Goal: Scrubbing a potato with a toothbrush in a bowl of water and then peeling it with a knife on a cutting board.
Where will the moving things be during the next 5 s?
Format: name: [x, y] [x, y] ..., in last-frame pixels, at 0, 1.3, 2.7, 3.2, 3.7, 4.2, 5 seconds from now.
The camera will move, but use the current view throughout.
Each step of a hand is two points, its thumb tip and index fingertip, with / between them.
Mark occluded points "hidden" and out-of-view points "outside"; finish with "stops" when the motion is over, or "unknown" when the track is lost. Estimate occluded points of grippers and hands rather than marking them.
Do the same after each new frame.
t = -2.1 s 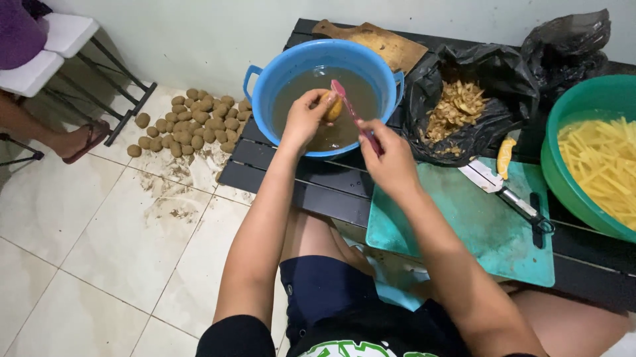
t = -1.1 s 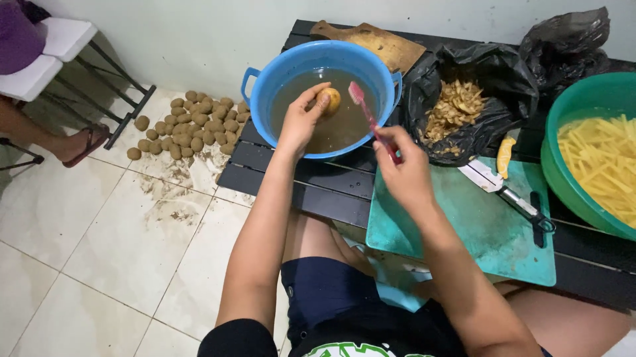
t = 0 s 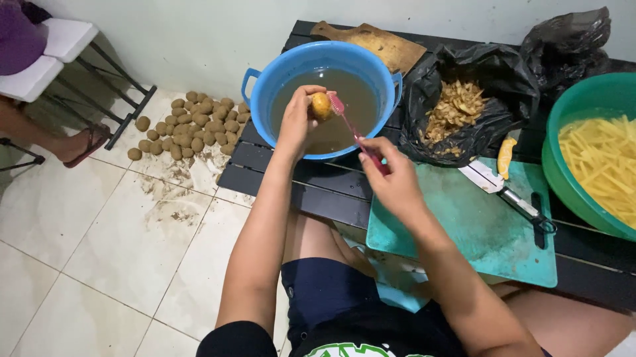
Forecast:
small yellow potato: [320, 106] [322, 113] [325, 107] [321, 112] [300, 101] [304, 103] [307, 104]
pink toothbrush: [356, 133] [342, 126] [366, 135] [352, 137] [352, 121] [354, 107] [372, 125]
left hand: [312, 97]/[328, 89] [309, 96]/[326, 96] [318, 87]/[320, 99] [329, 93]/[315, 105] [303, 84]/[289, 97] [306, 85]/[292, 97] [309, 86]/[296, 98]
right hand: [361, 157]/[359, 143] [345, 149]/[342, 136] [372, 157]/[369, 144] [352, 157]/[352, 141] [359, 128]/[356, 117] [368, 117]/[365, 108] [384, 143]/[382, 132]

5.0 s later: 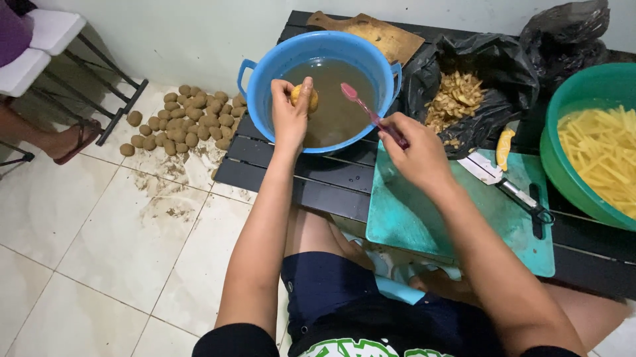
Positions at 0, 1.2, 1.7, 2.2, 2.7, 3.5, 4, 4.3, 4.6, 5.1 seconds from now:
small yellow potato: [304, 97] [322, 87] [425, 126] [428, 177] [436, 185] [432, 185] [431, 185] [423, 185] [430, 176] [427, 173]
pink toothbrush: [375, 117] [446, 142] stops
black-handled slotted peeling knife: [502, 182] [502, 182] [524, 193] [533, 205] [552, 221] [526, 212] [519, 217] [487, 218] [479, 219] [479, 215]
left hand: [307, 78]/[293, 91] [343, 81]/[314, 81] [426, 112]/[428, 110] [433, 167]/[442, 161] [434, 178]/[441, 174] [427, 186]/[437, 172] [426, 182]/[433, 173] [420, 175]/[430, 173] [418, 169]/[431, 179] [415, 173]/[431, 183]
right hand: [384, 136]/[381, 125] [492, 166]/[502, 152] [511, 204]/[520, 186] [518, 220]/[527, 203] [541, 232]/[523, 231] [501, 232]/[506, 213] [498, 231]/[503, 216] [471, 230]/[476, 218] [456, 230]/[467, 217] [457, 224]/[466, 216]

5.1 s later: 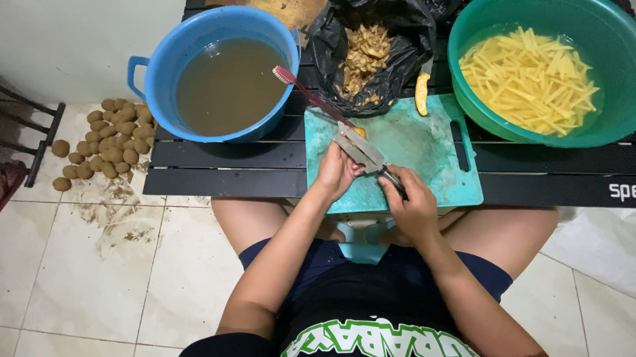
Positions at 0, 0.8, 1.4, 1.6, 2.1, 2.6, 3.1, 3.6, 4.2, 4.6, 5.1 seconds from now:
small yellow potato: [357, 135] [356, 151] [358, 148] [354, 148] [350, 151] [348, 153] [354, 154] [369, 159] [351, 141] [348, 135] [350, 153]
black-handled slotted peeling knife: [378, 166] [382, 160] [391, 159] [383, 166] [382, 165] [381, 167] [383, 164] [390, 156] [390, 156] [376, 168] [378, 164]
left hand: [344, 137]/[362, 144] [353, 144]/[361, 138] [352, 137]/[358, 136] [348, 135]/[354, 132] [341, 134]/[352, 139] [338, 135]/[350, 139] [345, 138]/[359, 134] [360, 145]/[369, 145] [339, 131]/[365, 147] [335, 135]/[358, 149] [338, 145]/[362, 146]
right hand: [381, 178]/[388, 168] [384, 172]/[390, 164] [396, 171]/[399, 163] [388, 178]/[391, 170] [387, 177]/[393, 168] [384, 178]/[392, 170] [384, 176]/[394, 169] [395, 165]/[400, 160] [392, 169]/[397, 162] [379, 179]/[387, 169] [379, 175]/[390, 165]

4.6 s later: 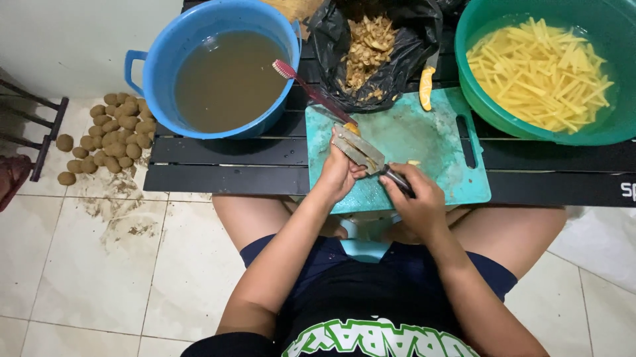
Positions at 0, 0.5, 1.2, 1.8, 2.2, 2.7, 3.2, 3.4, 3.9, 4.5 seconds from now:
small yellow potato: [351, 132] [352, 150] [369, 153] [356, 153] [356, 154] [374, 164] [361, 145] [364, 142] [373, 129] [374, 139]
black-handled slotted peeling knife: [379, 167] [380, 163] [389, 151] [385, 167] [386, 168] [396, 152] [394, 157] [400, 150] [411, 145] [404, 148]
left hand: [337, 132]/[361, 146] [340, 141]/[365, 143] [359, 141]/[377, 144] [348, 137]/[371, 135] [346, 133]/[370, 139] [364, 148]/[383, 152] [353, 134]/[363, 130] [356, 131]/[362, 131] [364, 111]/[378, 119] [363, 117]/[377, 126]
right hand: [381, 178]/[389, 168] [382, 174]/[392, 163] [389, 167]/[392, 163] [388, 180]/[398, 169] [388, 178]/[396, 168] [398, 163]/[403, 160] [398, 170]/[402, 165] [407, 163]/[410, 159] [414, 158]/[422, 152] [408, 158]/[416, 155]

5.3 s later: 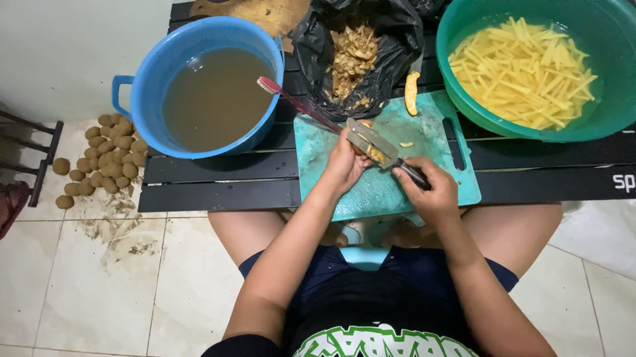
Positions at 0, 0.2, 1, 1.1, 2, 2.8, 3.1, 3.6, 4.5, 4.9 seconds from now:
small yellow potato: [359, 147] [361, 147] [368, 139] [365, 136] [357, 131] [363, 152] [368, 150] [374, 148] [369, 136] [361, 137]
black-handled slotted peeling knife: [394, 159] [395, 158] [409, 146] [407, 147] [389, 163] [394, 156] [396, 155] [415, 142] [425, 139] [414, 146]
left hand: [354, 124]/[371, 124] [354, 124]/[364, 127] [357, 125]/[373, 123] [352, 123]/[371, 118] [344, 123]/[362, 141] [354, 132]/[374, 143] [357, 135]/[374, 147] [365, 129]/[386, 135] [378, 139]/[373, 125] [349, 123]/[357, 125]
right hand: [398, 169]/[406, 163] [398, 169]/[408, 164] [416, 157]/[421, 157] [412, 158]/[418, 157] [390, 175]/[400, 167] [398, 166]/[406, 163] [400, 164]/[406, 163] [420, 153]/[421, 154] [425, 160]/[434, 149] [417, 162]/[425, 154]

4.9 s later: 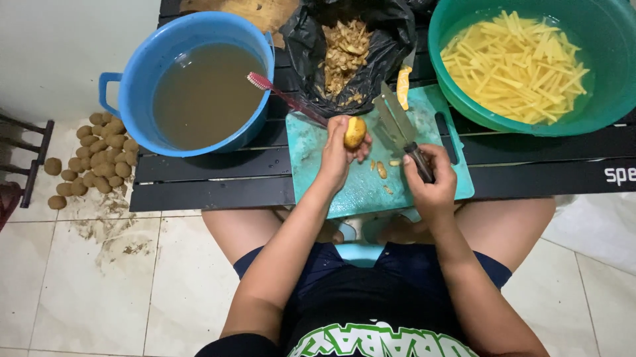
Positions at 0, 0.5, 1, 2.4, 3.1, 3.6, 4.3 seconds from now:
small yellow potato: [354, 133] [343, 129] [349, 124] [348, 143] [366, 140] [352, 140] [352, 136]
black-handled slotted peeling knife: [407, 142] [397, 147] [372, 156] [379, 153] [396, 137] [382, 154] [388, 148]
left hand: [342, 119]/[350, 121] [328, 115]/[340, 119] [335, 121]/[355, 128] [338, 123]/[347, 127] [357, 127]/[368, 123] [346, 122]/[358, 119] [342, 121]/[350, 121]
right hand: [410, 158]/[418, 150] [398, 160]/[408, 154] [371, 168]/[381, 159] [379, 165]/[391, 158] [398, 147]/[404, 150] [383, 164]/[394, 158] [390, 159]/[398, 158]

